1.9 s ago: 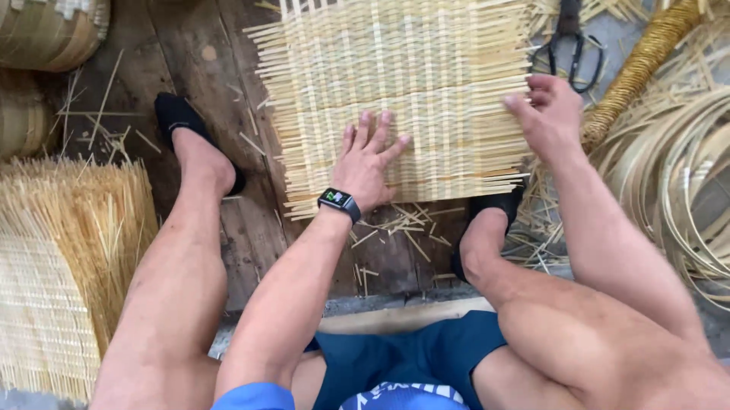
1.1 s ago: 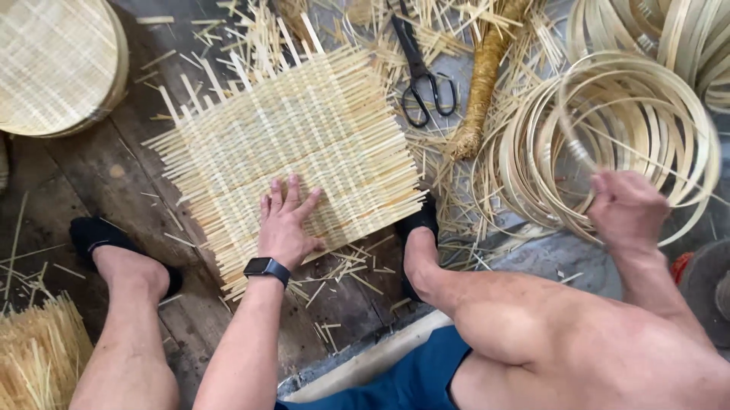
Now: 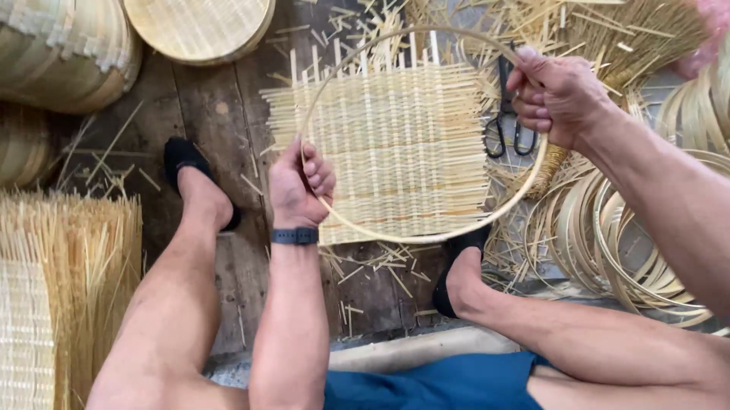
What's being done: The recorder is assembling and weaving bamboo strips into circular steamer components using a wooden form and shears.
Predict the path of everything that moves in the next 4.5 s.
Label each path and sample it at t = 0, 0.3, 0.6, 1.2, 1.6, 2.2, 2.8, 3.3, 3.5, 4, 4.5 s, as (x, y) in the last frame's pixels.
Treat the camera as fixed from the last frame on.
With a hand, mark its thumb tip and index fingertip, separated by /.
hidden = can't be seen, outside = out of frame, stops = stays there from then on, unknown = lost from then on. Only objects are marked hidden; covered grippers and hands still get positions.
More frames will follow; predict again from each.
woven bamboo mat: (382, 151) (382, 151) (382, 151) (382, 151) (382, 151) (382, 151) (385, 134) (392, 145) (386, 147) (382, 157) (381, 143)
bamboo hoop: (422, 134) (385, 123) (370, 147) (374, 156) (383, 159) (379, 150) (389, 152) (393, 161) (386, 161) (381, 167) (382, 151)
left hand: (294, 134)/(308, 152) (273, 125)/(287, 131) (294, 158)/(287, 148) (300, 171)/(294, 165) (309, 174)/(301, 169) (305, 167)/(297, 162) (357, 80)/(358, 76) (372, 72)/(366, 88) (368, 78)/(356, 90) (362, 82)/(354, 93) (311, 95)/(316, 111)
right hand: (521, 54)/(517, 90) (480, 85)/(472, 82) (443, 131)/(445, 113) (440, 138)/(447, 132) (453, 137)/(459, 130) (451, 135)/(458, 125) (361, 227)/(356, 187) (387, 79)/(387, 83) (394, 80)/(394, 81) (407, 72)/(397, 82) (319, 87)/(335, 92)

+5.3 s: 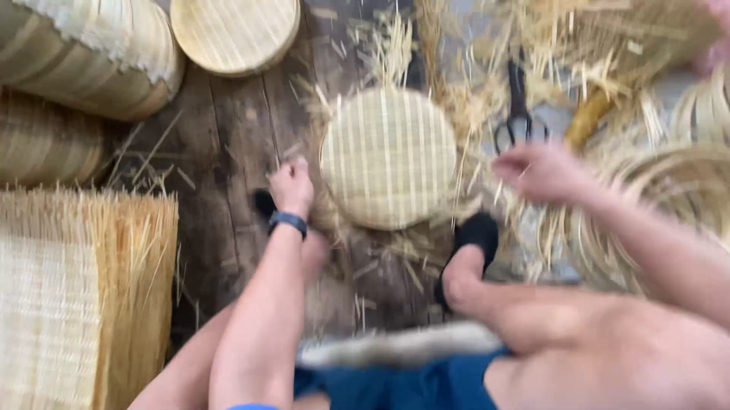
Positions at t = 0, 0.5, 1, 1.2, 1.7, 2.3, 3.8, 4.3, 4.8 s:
woven bamboo mat: (388, 157) (383, 121) (388, 158) (388, 158) (394, 176) (381, 169) (380, 173) (373, 182) (372, 178)
bamboo hoop: (388, 159) (383, 123) (388, 160) (388, 158) (394, 178) (381, 172) (380, 171) (374, 182) (373, 179)
round dark wooden form: hidden hidden (388, 161) (384, 157) (393, 178) (380, 173) (379, 172) (373, 182) (372, 180)
black metal shears: (518, 108) (518, 108) (518, 108) (518, 108) (518, 108) (513, 125) (446, 131) (443, 136) (451, 133)
left hand: (297, 152)/(298, 164) (273, 135)/(293, 131) (313, 140)/(310, 144) (385, 165)/(328, 161) (380, 184)/(345, 152) (411, 186)/(381, 140) (391, 203)/(401, 155) (380, 210)/(404, 178) (376, 216)/(397, 195)
right hand: (497, 169)/(500, 159) (479, 119)/(469, 137) (480, 146)/(478, 148) (403, 152)/(400, 107) (403, 171)/(398, 131) (503, 162)/(514, 157) (459, 150)/(473, 128) (466, 142)/(474, 135) (467, 139)/(476, 134)

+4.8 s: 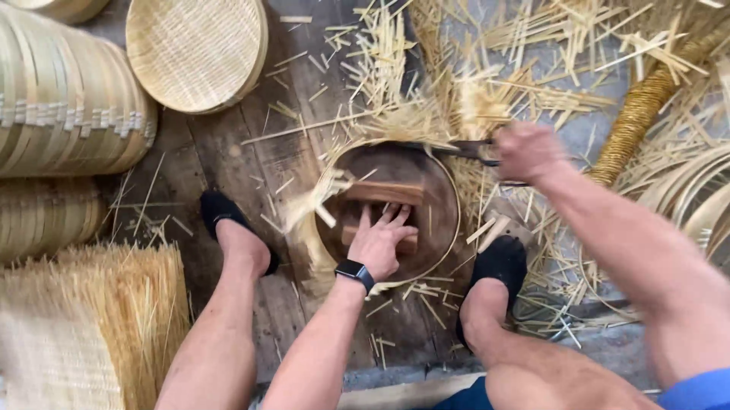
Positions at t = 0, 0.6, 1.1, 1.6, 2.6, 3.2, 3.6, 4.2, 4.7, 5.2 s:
woven bamboo mat: (386, 212) (385, 209) (384, 213) (388, 218) (388, 211) (388, 217) (388, 218) (386, 220) (393, 221) (409, 215)
bamboo hoop: (387, 212) (387, 209) (386, 214) (389, 219) (388, 211) (388, 217) (388, 218) (386, 220) (393, 221) (409, 215)
round dark wooden form: (387, 212) (387, 209) (386, 214) (389, 219) (388, 211) (388, 217) (388, 218) (386, 220) (393, 221) (411, 215)
black metal shears: (473, 149) (481, 152) (472, 158) (465, 153) (447, 145) (445, 151) (435, 152) (446, 154) (587, 84) (588, 93)
left hand: (394, 250)/(415, 225) (431, 204)/(365, 189) (429, 229)/(378, 183) (420, 249)/(393, 188) (400, 251)/(417, 214) (390, 255)/(415, 234) (387, 262)/(411, 250) (426, 226)/(368, 196) (365, 163)/(352, 154) (413, 143)/(401, 146)
right hand: (496, 148)/(506, 141) (513, 166)/(523, 156) (498, 161)/(509, 149) (487, 156)/(505, 144) (500, 144)/(500, 144) (486, 150)/(490, 138) (482, 163)/(493, 149) (480, 170)/(486, 151) (561, 140)/(613, 118) (462, 198)/(470, 201)

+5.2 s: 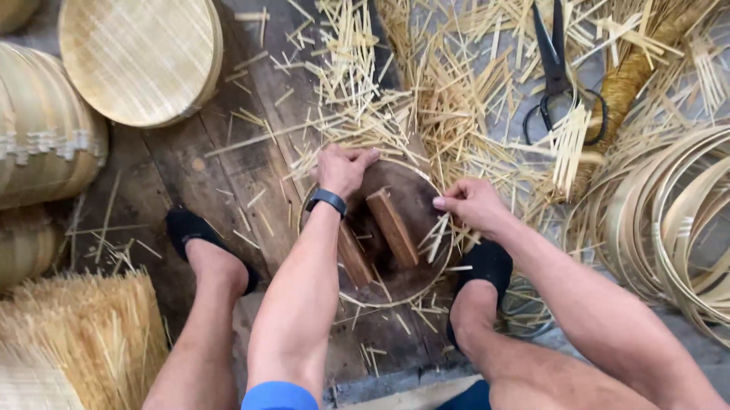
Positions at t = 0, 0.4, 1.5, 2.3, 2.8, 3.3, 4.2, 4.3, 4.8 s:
woven bamboo mat: (382, 228) (374, 231) (377, 223) (364, 217) (347, 183) (305, 205) (339, 216) (335, 215) (127, 77)
bamboo hoop: (382, 228) (374, 231) (377, 223) (364, 217) (352, 191) (305, 205) (339, 216) (335, 215) (127, 77)
round dark wooden form: (384, 228) (374, 231) (378, 222) (366, 213) (371, 188) (454, 236) (384, 211) (376, 208) (337, 194)
left hand: (377, 152)/(366, 155) (303, 194)/(299, 197) (333, 264)/(335, 269) (344, 272)/(338, 265) (306, 247)/(290, 206) (233, 210)/(244, 192) (379, 211)/(358, 197) (438, 249)/(413, 211) (208, 157)/(215, 138)
right hand: (436, 202)/(445, 204) (453, 223)/(461, 209) (448, 206)/(453, 207) (438, 210)/(447, 203) (367, 203)/(372, 180) (475, 227)/(456, 215) (445, 255)/(445, 252) (447, 251)/(448, 251) (453, 254)/(450, 251)

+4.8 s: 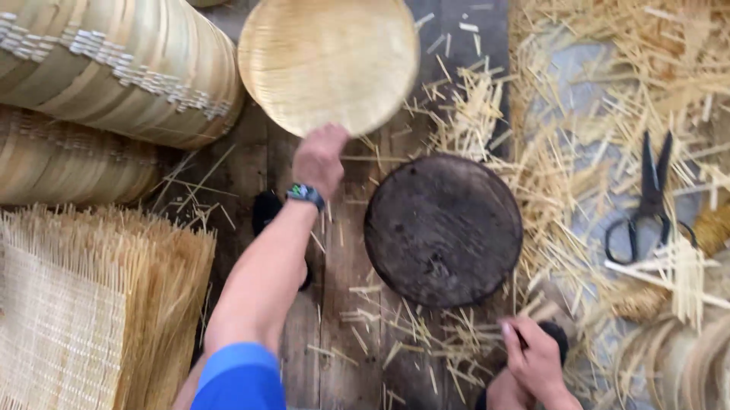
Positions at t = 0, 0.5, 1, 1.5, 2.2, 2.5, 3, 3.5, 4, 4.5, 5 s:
woven bamboo mat: (328, 59) (300, 49) (298, 83) stops
bamboo hoop: (328, 59) (300, 49) (298, 83) stops
woven bamboo mat: hidden hidden (66, 332) (65, 328) (87, 320) (82, 321) (125, 313) (438, 231) (441, 234) (444, 213) (447, 215)
left hand: (330, 146)/(344, 133) (308, 122)/(319, 109) (222, 286)/(179, 245) (130, 351)/(117, 348) (201, 329)/(156, 317) (181, 333)/(159, 318) (148, 409)/(155, 374) (398, 300)/(402, 275) (352, 240)/(348, 233) (411, 300)/(447, 253) (419, 307)/(448, 262)
right hand: (506, 327)/(503, 323) (517, 332)/(511, 327) (500, 314)/(499, 310) (505, 303)/(509, 302) (508, 305)/(512, 305) (506, 305)/(509, 304) (518, 293)/(507, 291) (529, 255)/(525, 244) (532, 254)/(529, 244) (533, 240)/(533, 229) (586, 263)/(607, 248)

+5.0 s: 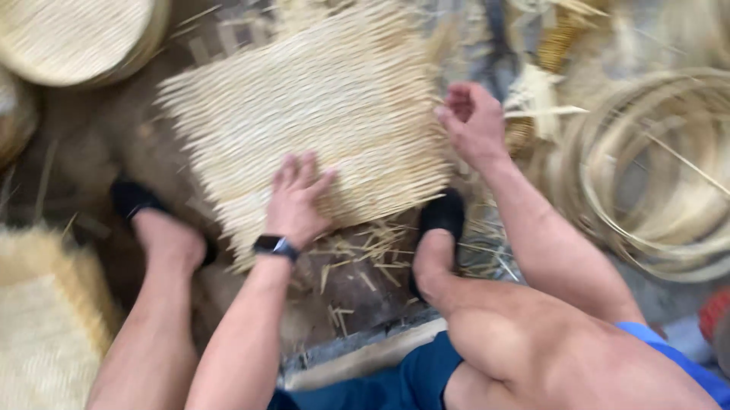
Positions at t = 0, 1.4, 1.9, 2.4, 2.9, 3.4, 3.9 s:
woven bamboo mat: (310, 125) (306, 137) (317, 145) stops
bamboo hoop: hidden outside (502, 89) (329, 124) (327, 169) (313, 145) (319, 138)
left hand: (330, 223)/(334, 171) (343, 224)/(339, 171) (360, 144)/(388, 141) (200, 160)/(227, 168) (194, 169)/(218, 179) (234, 177)/(225, 172) (247, 182)/(236, 180)
right hand: (441, 113)/(453, 92) (703, 220)/(709, 221) (557, 203)/(545, 190) (451, 28)/outside (377, 89)/(350, 63) (393, 118)/(387, 97) (392, 108)/(397, 95)

